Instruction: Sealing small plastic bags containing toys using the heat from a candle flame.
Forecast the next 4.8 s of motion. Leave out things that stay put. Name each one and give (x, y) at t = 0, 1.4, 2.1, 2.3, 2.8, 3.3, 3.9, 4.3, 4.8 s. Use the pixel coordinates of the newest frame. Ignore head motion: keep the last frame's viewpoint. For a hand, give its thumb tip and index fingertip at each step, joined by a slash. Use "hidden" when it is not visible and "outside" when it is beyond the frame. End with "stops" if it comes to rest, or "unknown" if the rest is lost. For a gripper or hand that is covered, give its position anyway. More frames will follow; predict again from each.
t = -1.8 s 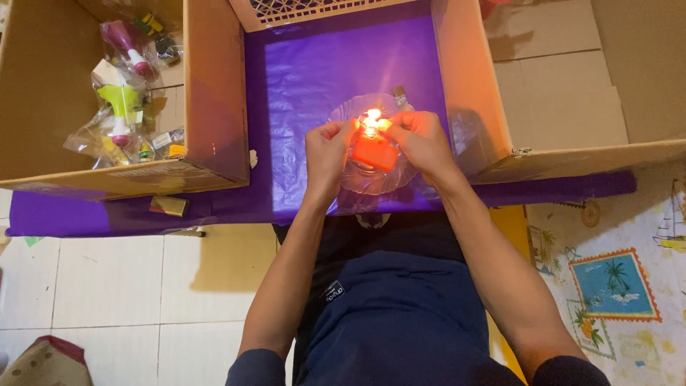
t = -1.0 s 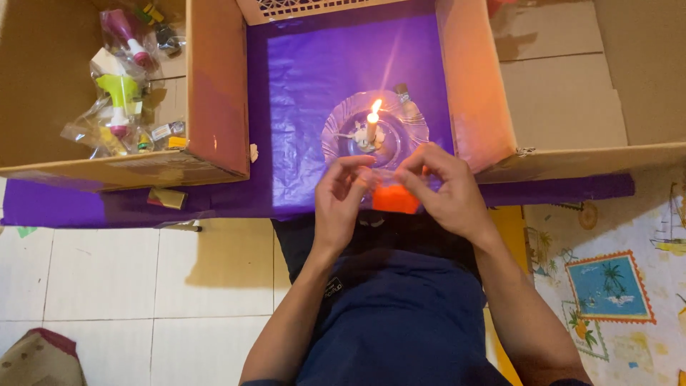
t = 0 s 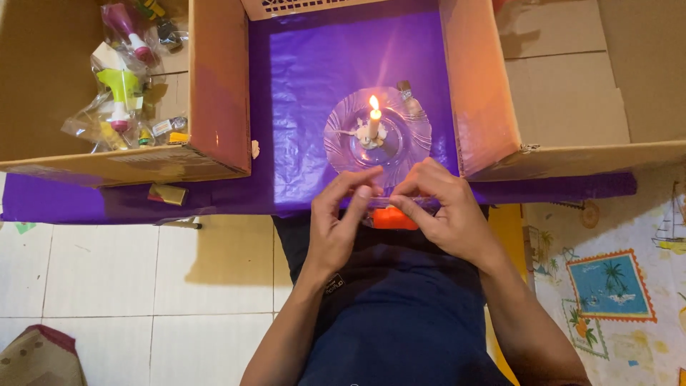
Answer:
clear plastic bag with orange toy: (393, 216) (405, 212) (401, 197) (385, 176) (378, 151) (379, 147) (387, 146) (399, 178) (397, 212)
left hand: (370, 187)/(382, 170) (389, 185)/(389, 188) (385, 174)/(392, 173) (375, 149)/(379, 152) (366, 125)/(367, 126) (368, 120)/(371, 121) (377, 121)/(377, 123) (390, 150)/(389, 145) (373, 182)/(369, 151)
right hand: (389, 198)/(391, 202) (401, 194)/(401, 198) (400, 174)/(403, 180) (391, 147)/(390, 159) (384, 125)/(381, 133) (387, 121)/(384, 132) (391, 119)/(389, 131) (402, 149)/(404, 160) (393, 190)/(396, 197)

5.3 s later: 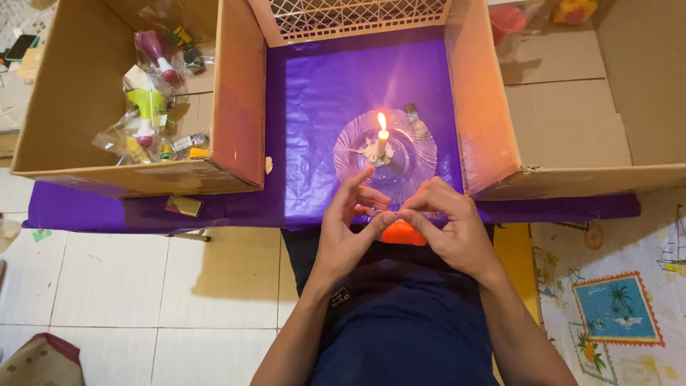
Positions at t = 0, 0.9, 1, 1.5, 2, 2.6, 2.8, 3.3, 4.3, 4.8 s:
clear plastic bag with orange toy: (403, 229) (391, 216) (390, 212) (399, 220) (401, 218) (395, 182) (395, 173) (392, 167) (384, 163) (378, 183)
left hand: (396, 216)/(374, 171) (380, 193)/(383, 201) (377, 186)/(380, 193) (394, 194)/(395, 188) (402, 193)/(404, 190) (388, 159)/(387, 159) (387, 148)/(386, 150) (383, 144)/(381, 147) (373, 143)/(372, 146) (363, 159)/(364, 160)
right hand: (399, 210)/(399, 216) (407, 207)/(402, 193) (425, 193)/(417, 190) (425, 190)/(417, 183) (413, 185)/(408, 189) (405, 154)/(400, 153) (412, 148)/(411, 144) (402, 137)/(401, 144) (398, 136)/(397, 143) (385, 148)/(387, 158)

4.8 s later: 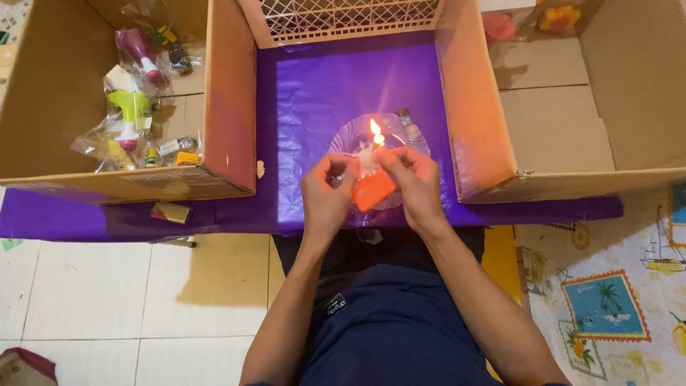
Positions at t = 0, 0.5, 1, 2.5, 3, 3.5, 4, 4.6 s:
clear plastic bag with orange toy: (373, 188) (382, 228) (386, 238) (389, 193) (387, 178) (384, 175) (374, 175) (387, 221)
left hand: (359, 163)/(359, 164) (384, 200)/(382, 199) (390, 211)/(380, 186) (386, 164)/(386, 169) (381, 150)/(381, 154) (375, 151)/(378, 153) (366, 151)/(369, 151) (389, 190)/(387, 191)
right hand: (380, 153)/(381, 162) (387, 195)/(384, 190) (389, 201)/(387, 204) (397, 155)/(395, 163) (391, 144)/(391, 154) (397, 143)/(394, 153) (387, 146)/(383, 155) (405, 179)/(401, 178)

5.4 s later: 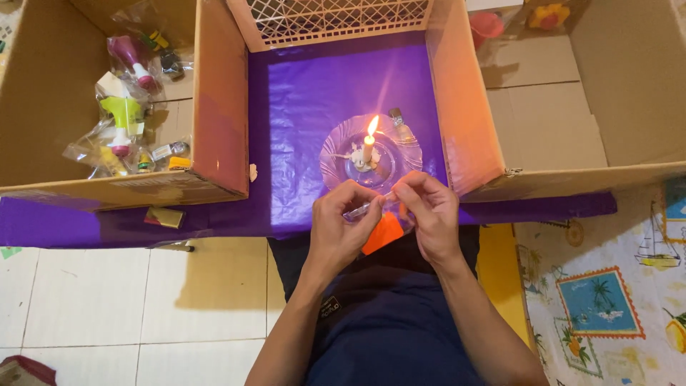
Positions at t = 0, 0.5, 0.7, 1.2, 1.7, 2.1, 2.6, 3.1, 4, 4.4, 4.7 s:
clear plastic bag with orange toy: (382, 229) (384, 226) (383, 223) (384, 225) (382, 211) (380, 183) (378, 173) (372, 176) (388, 241) (387, 242) (388, 221)
left hand: (383, 198)/(382, 202) (386, 199)/(380, 197) (385, 194)/(382, 198) (386, 193)/(385, 198) (388, 171)/(385, 179) (374, 154)/(373, 159) (370, 147)/(370, 150) (361, 150)/(364, 153) (386, 212)/(384, 218) (388, 211)/(386, 217) (372, 208)/(374, 202)
right hand: (399, 184)/(395, 187) (393, 187)/(391, 194) (391, 189)/(390, 187) (396, 188)/(394, 187) (395, 174)/(392, 181) (387, 151)/(383, 162) (385, 146)/(382, 155) (379, 145)/(378, 156) (418, 192)/(401, 183) (392, 202)/(389, 202) (412, 186)/(408, 193)

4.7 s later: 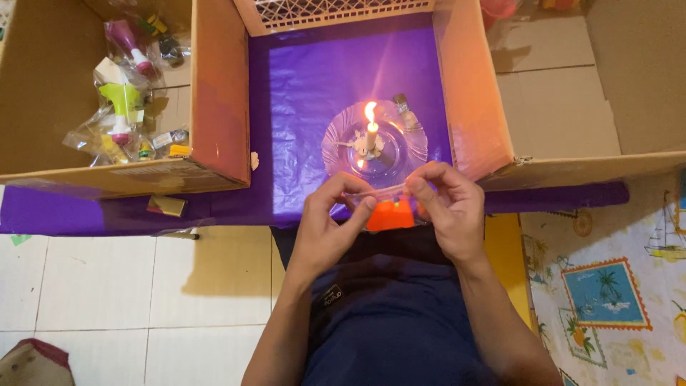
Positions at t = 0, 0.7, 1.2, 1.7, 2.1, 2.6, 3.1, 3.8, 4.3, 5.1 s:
clear plastic bag with orange toy: (390, 212) (363, 171) (350, 156) (356, 151) (361, 149) (371, 149) (379, 151) (391, 218) (394, 227) (368, 177)
left hand: (374, 199)/(375, 193) (346, 154)/(346, 155) (332, 137)/(333, 138) (336, 134)/(339, 135) (341, 132)/(343, 133) (350, 133)/(351, 131) (360, 138)/(363, 135) (383, 188)/(382, 185) (391, 197)/(389, 195) (355, 148)/(356, 150)
right hand: (414, 176)/(411, 184) (388, 145)/(388, 150) (379, 134)/(378, 141) (386, 129)/(384, 137) (392, 128)/(392, 137) (403, 129)/(400, 135) (416, 137)/(414, 145) (402, 191)/(399, 174) (393, 188)/(394, 195) (393, 155)/(392, 165)

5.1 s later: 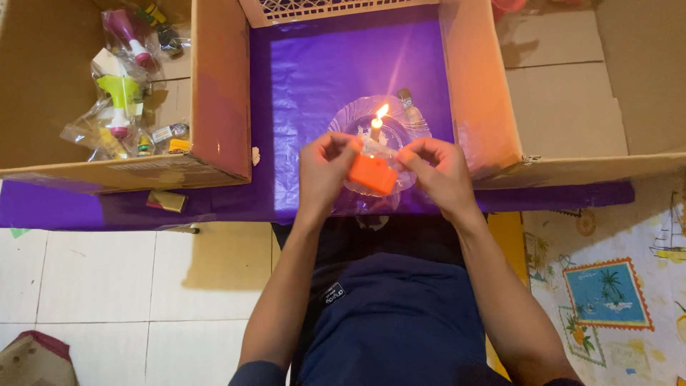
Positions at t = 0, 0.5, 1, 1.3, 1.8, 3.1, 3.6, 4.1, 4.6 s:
clear plastic bag with orange toy: (372, 172) (364, 147) (370, 144) (376, 145) (387, 152) (394, 219) (393, 215) (383, 170) (378, 159)
left hand: (359, 142)/(361, 144) (351, 121)/(353, 122) (356, 118)/(357, 120) (361, 119)/(361, 121) (372, 128)/(372, 130) (390, 184)/(388, 185) (391, 180)/(389, 180) (378, 146)/(375, 146) (370, 135)/(370, 138)
right hand: (398, 150)/(397, 160) (392, 132)/(386, 138) (397, 126)/(395, 140) (399, 126)/(400, 140) (411, 134)/(409, 145) (393, 178)/(394, 177) (392, 176)/(391, 177) (387, 138)/(386, 148) (385, 131)/(384, 141)

